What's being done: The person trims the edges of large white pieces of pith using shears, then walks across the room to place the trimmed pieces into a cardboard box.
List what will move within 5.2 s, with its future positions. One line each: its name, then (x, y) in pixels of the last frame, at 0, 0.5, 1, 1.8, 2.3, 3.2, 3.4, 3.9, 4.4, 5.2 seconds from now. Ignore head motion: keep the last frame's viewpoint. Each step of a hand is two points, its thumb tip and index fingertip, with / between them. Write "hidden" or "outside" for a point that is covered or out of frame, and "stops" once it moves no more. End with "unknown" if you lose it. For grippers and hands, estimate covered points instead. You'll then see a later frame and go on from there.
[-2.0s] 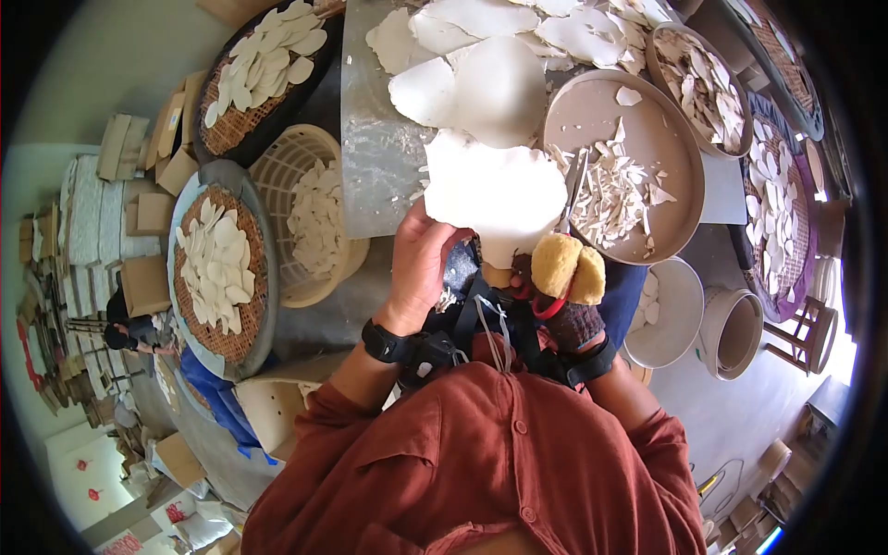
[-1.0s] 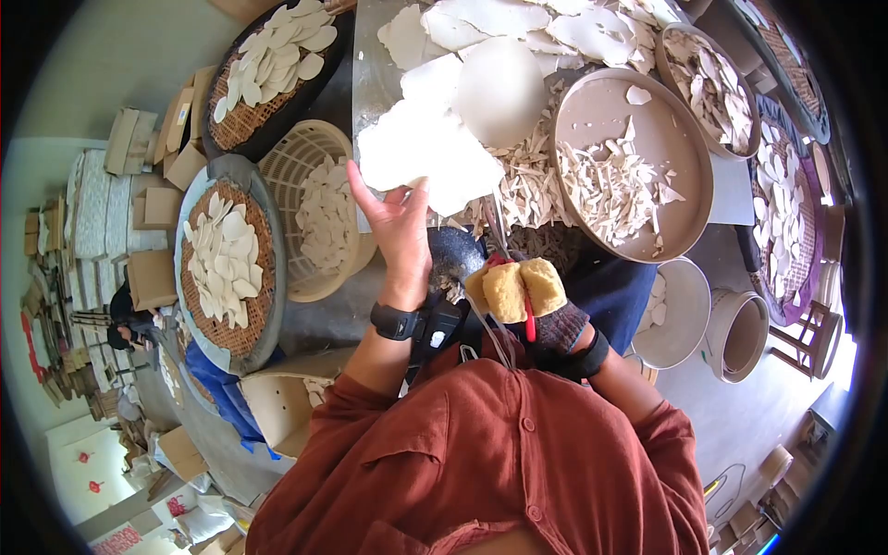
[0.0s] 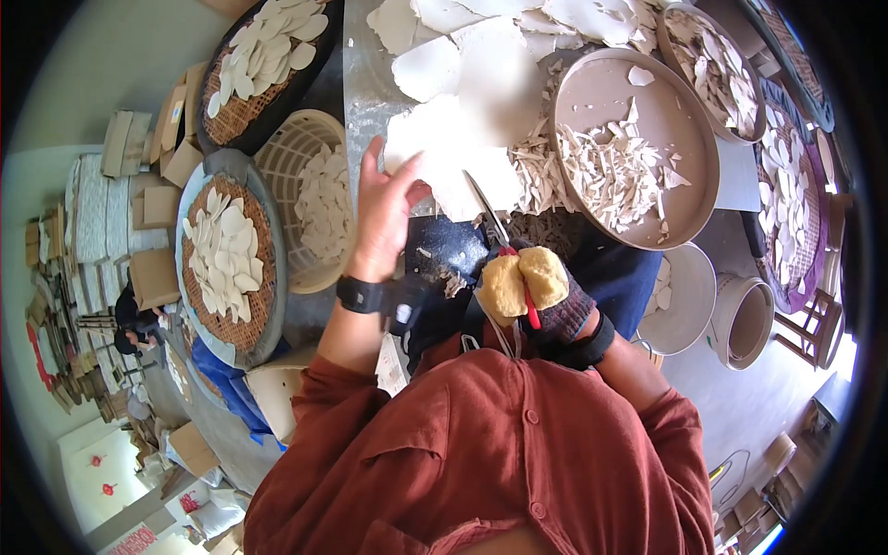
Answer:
red-handled shears with yellow padding: (506, 247) (515, 259) (513, 242) (516, 220) (519, 219) (499, 231) (496, 233) (504, 227) (505, 233) (515, 229)
large white pith slice: (450, 158) (404, 138) (447, 173) (437, 144) (461, 199) (423, 178) (416, 175) (440, 190) (436, 197) (449, 191)
left hand: (420, 160)/(395, 133) (382, 158)/(388, 150) (425, 200)/(429, 197) (410, 172)/(408, 158) (446, 218)/(429, 188) (428, 194)/(437, 180) (435, 183)/(437, 171) (458, 200)/(458, 185) (453, 212)/(453, 195) (443, 209)/(436, 184)
right hand: (519, 273)/(498, 267) (525, 275)/(512, 269) (510, 299)/(500, 271) (520, 256)/(507, 245) (519, 242)/(494, 233) (493, 266)/(487, 254) (488, 265)/(479, 257) (494, 271)/(488, 254) (492, 288)/(488, 264) (500, 267)/(494, 253)

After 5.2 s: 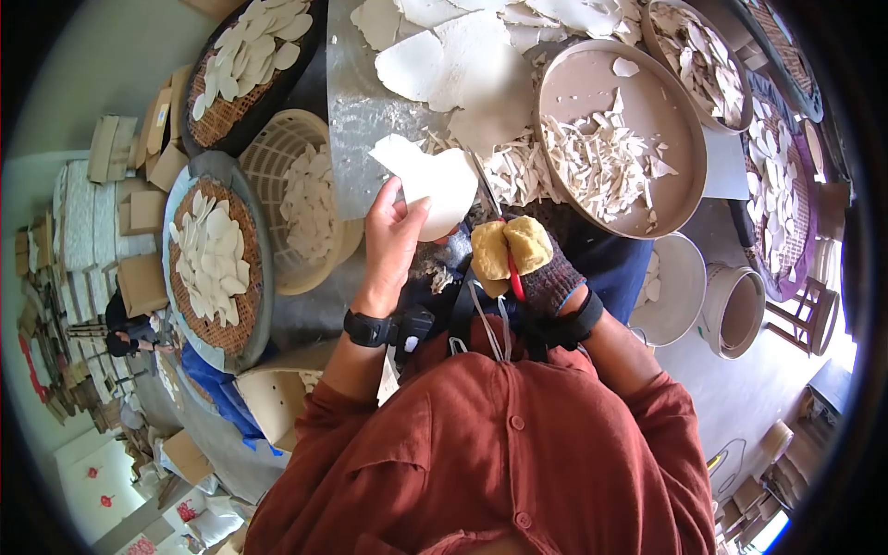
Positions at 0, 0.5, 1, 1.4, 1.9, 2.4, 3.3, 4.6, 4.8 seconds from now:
red-handled shears with yellow padding: (501, 219) (499, 226) (497, 232) (505, 233) (493, 245) (488, 239) (527, 207) (506, 251) (490, 264)
large white pith slice: (433, 183) (427, 178) (421, 177) (395, 170) (374, 161) (398, 160) (402, 214) (258, 207) (173, 241)
left hand: (427, 201)/(420, 177) (411, 192)/(402, 163) (408, 183)/(413, 158) (385, 178)/(395, 167) (375, 177)/(343, 149) (402, 174)/(373, 139) (414, 201)/(404, 166) (267, 235)/(275, 224) (286, 186)/(293, 172)
right hand: (487, 258)/(480, 244) (495, 257)/(485, 249) (493, 287)/(486, 266) (509, 261)/(500, 272) (501, 270)/(486, 266) (503, 256)/(484, 244) (519, 256)/(508, 238) (511, 281)/(503, 272) (496, 300)/(487, 286)

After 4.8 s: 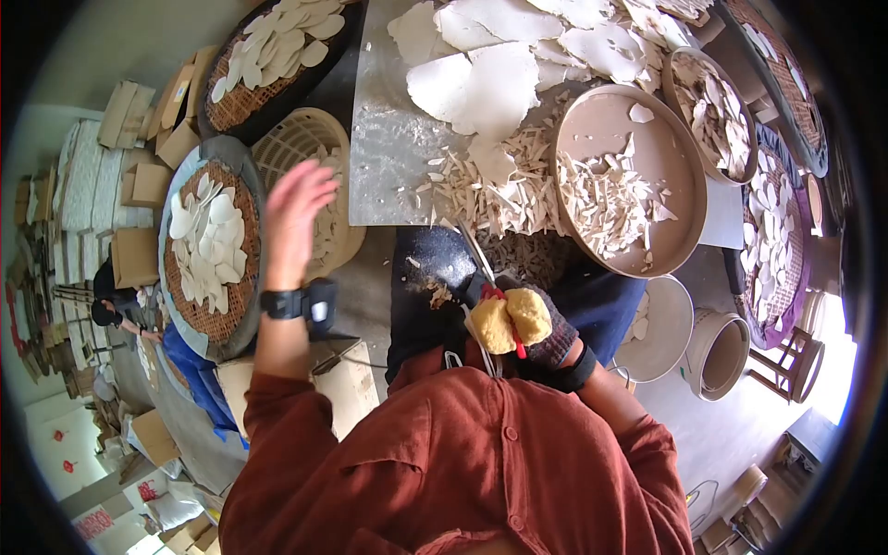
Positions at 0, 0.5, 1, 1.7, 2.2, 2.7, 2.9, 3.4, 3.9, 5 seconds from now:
red-handled shears with yellow padding: (493, 286) (508, 284) (507, 253) (530, 253) (500, 266) (502, 248) (495, 254) (496, 257) stops
small white pith offcut: (491, 158) (485, 152) (486, 197) (478, 213) (449, 206) (462, 225) (448, 213) (442, 211) (436, 209) (447, 224)
left hand: (308, 183)/(315, 170) (473, 146)/(459, 136) (464, 195)/(452, 169) (468, 220)/(464, 198) (441, 205)/(423, 183) (453, 227)/(448, 202) (438, 214)/(427, 192) (433, 213)/(415, 186) (430, 211)/(410, 180) (442, 222)/(442, 188)
right hand: (494, 321)/(488, 306) (509, 306)/(501, 298) (496, 279)/(499, 263) (516, 293)/(515, 270) (499, 295)/(488, 289) (502, 271)/(487, 264) (483, 287)/(475, 273) (481, 302)/(482, 283) (474, 299)/(472, 289) (477, 310)/(475, 287)

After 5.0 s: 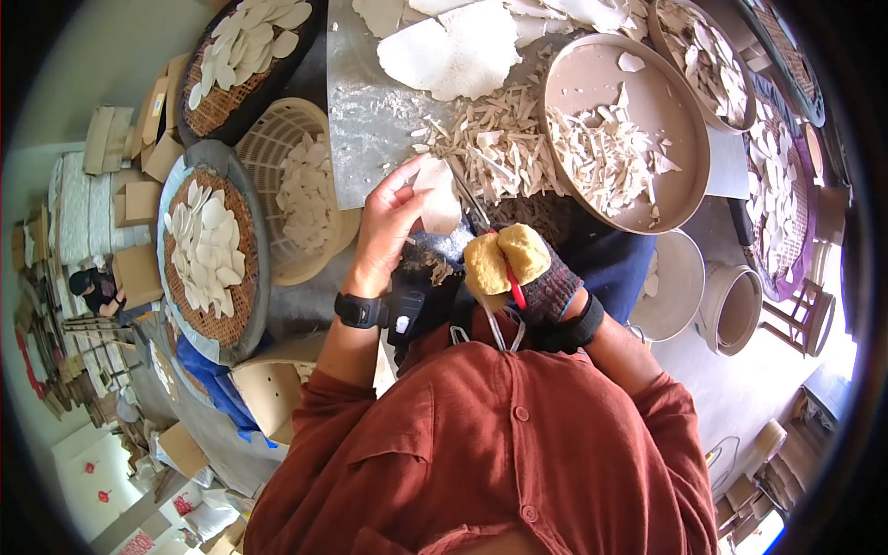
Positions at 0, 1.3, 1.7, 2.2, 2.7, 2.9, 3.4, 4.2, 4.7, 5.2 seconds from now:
red-handled shears with yellow padding: (490, 229) (497, 247) (534, 215) (525, 230) (521, 238) (522, 240) (522, 242) (520, 224) (514, 236) (521, 251)
large notched white pith slice: (450, 51) (454, 49) (401, 102) (440, 163) (462, 159) (466, 160) (464, 157) (443, 173) (429, 173) (447, 179)
left hand: (430, 194)/(426, 158) (468, 85)/(451, 38) (371, 99)/(357, 74) (412, 150)/(389, 114) (436, 170)/(409, 112) (433, 167)/(410, 109) (425, 157)/(422, 119) (363, 141)/(401, 131) (403, 163)/(397, 128) (419, 150)/(428, 118)
right hand: (479, 283)/(474, 259) (502, 273)/(496, 247) (554, 238)/(532, 231) (549, 247)/(525, 243) (518, 269)/(510, 258) (516, 279)/(513, 268) (532, 273)/(515, 261) (515, 280)/(511, 251) (516, 267)/(504, 265) (537, 274)/(521, 264)

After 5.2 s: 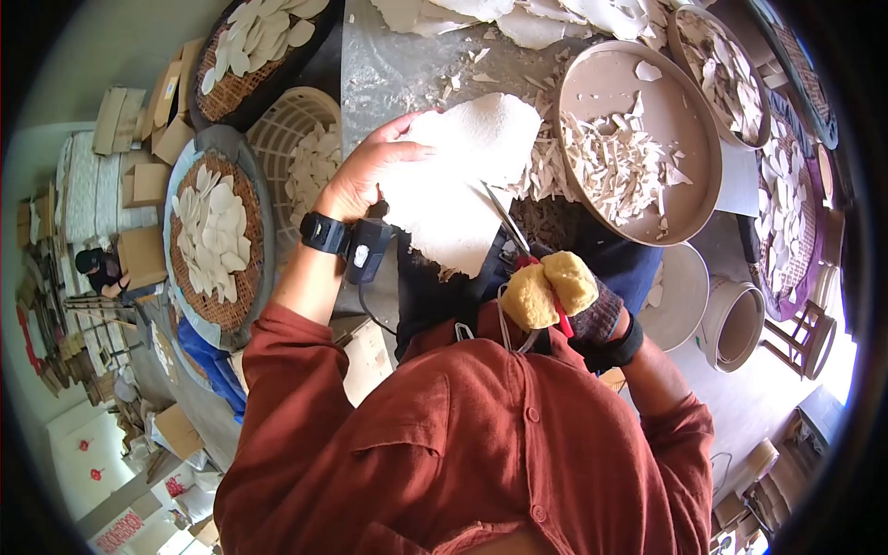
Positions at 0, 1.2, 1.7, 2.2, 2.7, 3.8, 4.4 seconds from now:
red-handled shears with yellow padding: (527, 255) (580, 193) (539, 234) (574, 209) (601, 168) (580, 174) (594, 163)
large notched white pith slice: (458, 178) (486, 194) (476, 290) (472, 284) (491, 289) (488, 300) (491, 281)
left hand: (431, 149)/(441, 117) (431, 258)/(471, 236) (466, 260)/(470, 235) (468, 251)/(470, 232) (471, 261)/(491, 254) (492, 277)/(509, 269) (490, 240)/(524, 240)
right hand: (542, 279)/(527, 269) (561, 248)/(555, 214) (544, 287)/(532, 247) (570, 269)/(558, 227) (563, 220)/(565, 184) (553, 226)/(548, 196) (563, 213)/(563, 180)

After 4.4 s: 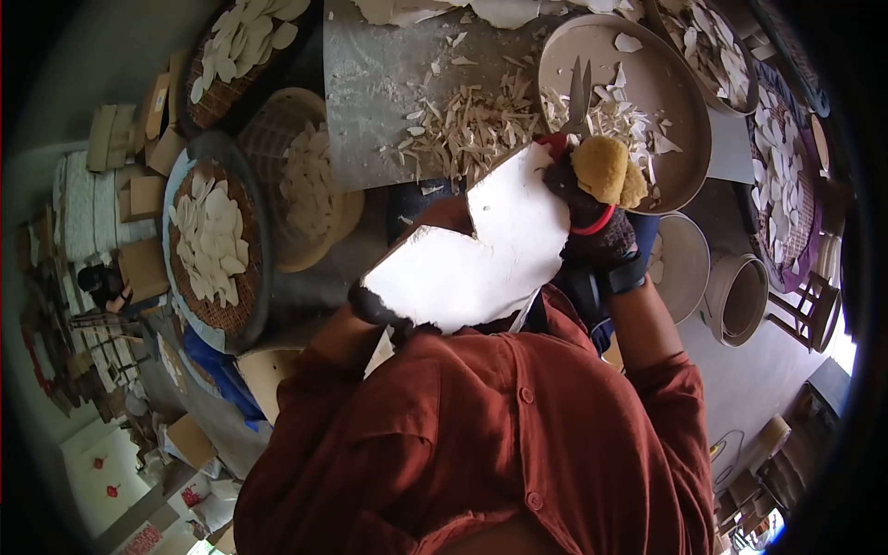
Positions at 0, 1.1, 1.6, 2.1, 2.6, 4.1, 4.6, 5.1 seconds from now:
red-handled shears with yellow padding: (576, 132) (537, 197) (576, 195) (584, 194) (583, 202) (597, 203) (594, 202) (590, 208)
large notched white pith slice: (479, 255) (423, 97) (508, 83) (531, 85) (520, 79) (536, 117) (533, 129) (540, 138)
left hand: (471, 211)/(508, 210) (404, 123)/(392, 103) (492, 115)/(484, 96) (517, 114)/(516, 101) (512, 112)/(511, 97) (512, 137)/(519, 126) (504, 144)/(511, 133) (515, 133)/(502, 107)
right hand: (548, 184)/(546, 152) (555, 215)/(534, 210) (572, 217)/(562, 201) (565, 224)/(569, 201) (566, 229)/(558, 215) (590, 220)/(576, 216) (574, 233)/(576, 217) (575, 233)/(572, 223)

